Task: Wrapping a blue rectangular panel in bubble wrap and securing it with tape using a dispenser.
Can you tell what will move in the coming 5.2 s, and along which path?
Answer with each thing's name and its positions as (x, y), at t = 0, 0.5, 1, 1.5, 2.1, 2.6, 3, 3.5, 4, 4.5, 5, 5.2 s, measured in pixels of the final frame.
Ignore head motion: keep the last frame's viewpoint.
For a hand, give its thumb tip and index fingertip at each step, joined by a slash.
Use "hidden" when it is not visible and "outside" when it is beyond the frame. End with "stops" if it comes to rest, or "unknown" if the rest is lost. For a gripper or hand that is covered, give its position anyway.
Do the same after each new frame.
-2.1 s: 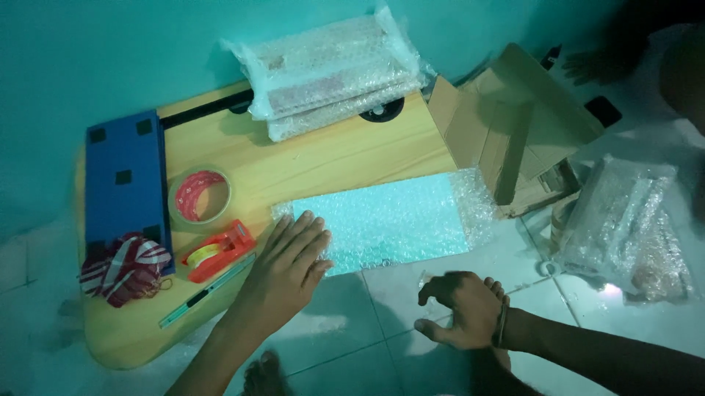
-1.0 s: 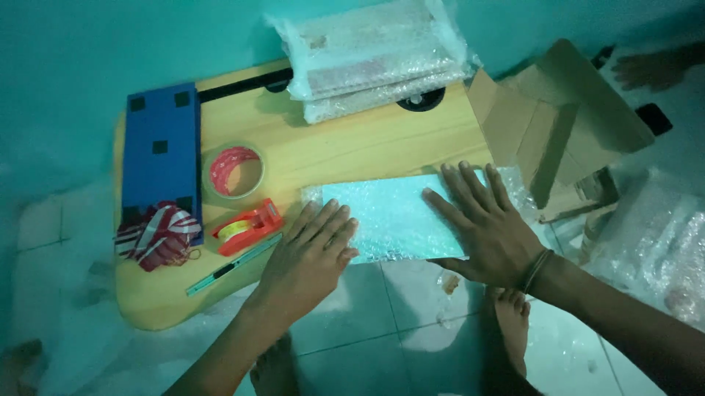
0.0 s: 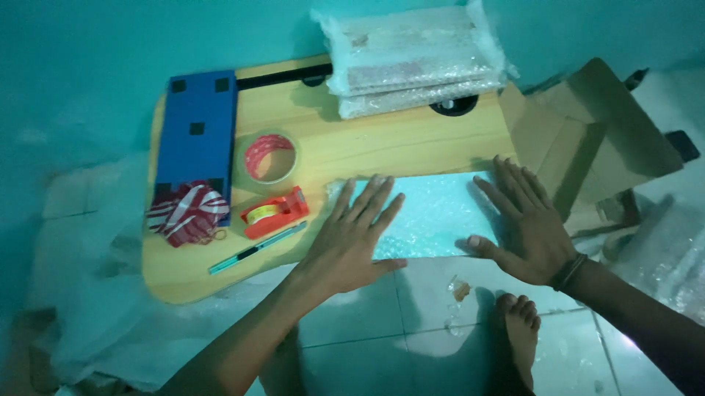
red tape dispenser: (275, 213) (275, 213) (275, 213) (275, 213) (280, 215) (327, 211) (354, 192) (394, 220) (397, 223) (400, 233) (385, 243) (411, 238)
light blue panel in bubble wrap: (432, 216) (438, 215) (441, 214) (459, 208) stops
left hand: (407, 263)/(397, 193) (376, 259)/(382, 192) (382, 263)/(381, 197) (336, 246)/(336, 206) (271, 234)/(258, 202) (313, 234)/(313, 193) (332, 219)/(333, 176) (367, 241)/(377, 203) (364, 237)/(381, 193) (363, 249)/(389, 218) (357, 232)/(360, 224) (370, 243)/(382, 221)
right hand: (473, 244)/(479, 179) (507, 213)/(537, 178) (437, 269)/(430, 220) (460, 260)/(449, 241) (419, 222)/(423, 209) (353, 215)/(353, 195) (416, 200)/(426, 211) (445, 221)/(460, 229) (441, 217)/(457, 230) (441, 234)/(449, 242) (432, 244)/(437, 249) (445, 240)/(453, 248)

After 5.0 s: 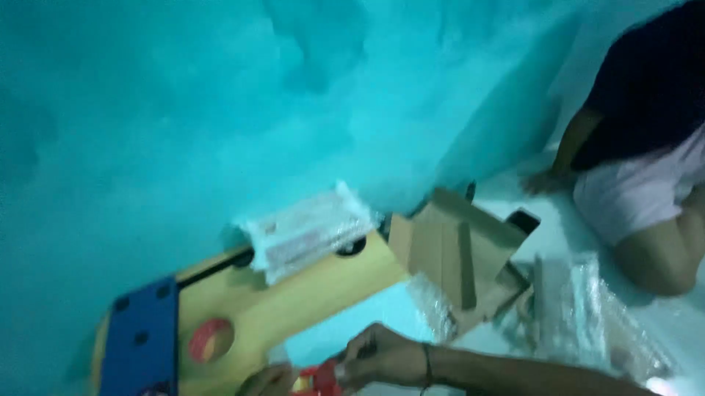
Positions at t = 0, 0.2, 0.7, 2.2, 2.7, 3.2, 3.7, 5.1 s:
red tape dispenser: (314, 382) (328, 367) (330, 366) (204, 391) (212, 394) (205, 386) stops
left hand: (299, 383)/(298, 372) (306, 388)/(309, 362) (313, 390)/(315, 358) outside/(192, 389) outside/(178, 383) (318, 395)/(328, 362) (329, 376)/(338, 366) (314, 370)/(308, 371)
right hand: (347, 365)/(353, 367) (358, 356)/(365, 361) (367, 358)/(377, 362) (390, 318)/(380, 314) (385, 334)/(372, 327) (376, 361)/(356, 366) (371, 372)/(352, 378) (360, 376)/(319, 349)

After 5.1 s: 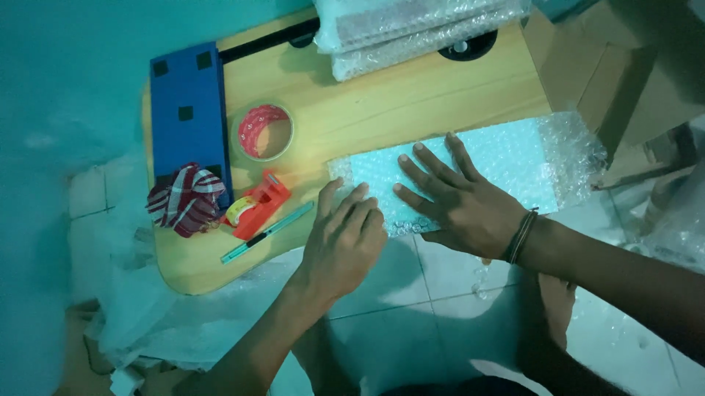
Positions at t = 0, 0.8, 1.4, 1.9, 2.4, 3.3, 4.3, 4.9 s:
red tape dispenser: (256, 207) (256, 207) (256, 207) (296, 217) (298, 209) (305, 212) (311, 214) (326, 206)
left hand: (384, 214)/(378, 214) (381, 259)/(378, 234) (272, 218)/(235, 174) (295, 241)/(285, 198) (301, 226)/(297, 183) (289, 232)/(295, 186) (296, 229)/(303, 183) (305, 218)/(317, 173)
right hand: (429, 230)/(393, 191) (429, 241)/(397, 194) (414, 234)/(420, 217) (347, 222)/(330, 181) (361, 215)/(359, 207) (389, 199)/(398, 209) (392, 218)/(398, 222) (399, 219)/(401, 220)

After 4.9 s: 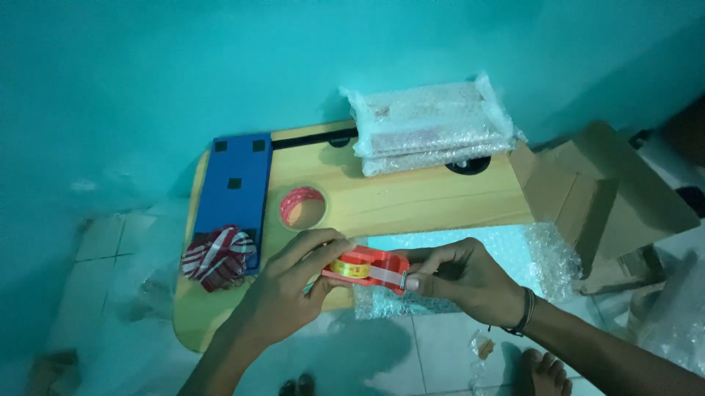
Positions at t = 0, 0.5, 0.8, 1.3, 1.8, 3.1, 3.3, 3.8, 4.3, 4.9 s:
red tape dispenser: (365, 268) (374, 272) (378, 271) (281, 245) (269, 274) (303, 265) stops
left hand: (333, 280)/(351, 243) (339, 283)/(358, 247) (340, 288)/(357, 244) (278, 272)/(264, 237) (256, 297)/(254, 260) (492, 320)/(506, 299) (491, 317)/(504, 310) (429, 260)/(432, 255) (450, 259)/(455, 255) (462, 297)/(465, 285)
right hand: (413, 288)/(414, 290) (421, 293)/(420, 285) (430, 278)/(423, 276) (512, 256)/(503, 248) (527, 265)/(515, 249) (522, 246)/(473, 250) (515, 250)/(467, 253) (512, 291)/(517, 247) (474, 305)/(464, 270) (471, 306)/(463, 268)

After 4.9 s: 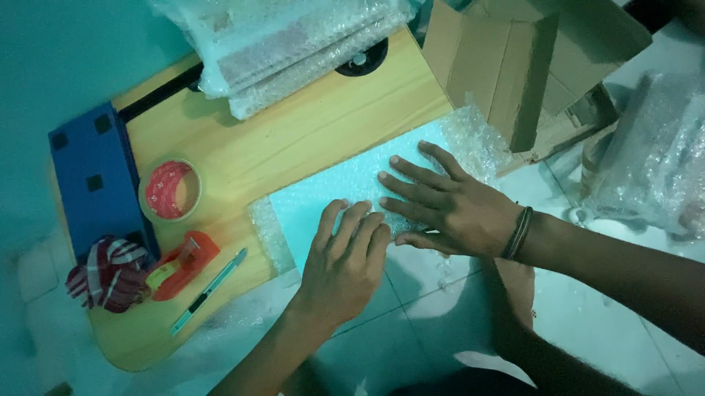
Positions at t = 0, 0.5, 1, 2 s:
left hand: (382, 240)/(383, 226) (409, 275)/(396, 240) (389, 259)/(372, 217) (217, 245)/(185, 217)
right hand: (401, 242)/(384, 202) (404, 241)/(385, 204) (403, 244)/(385, 203) (409, 253)/(388, 208)

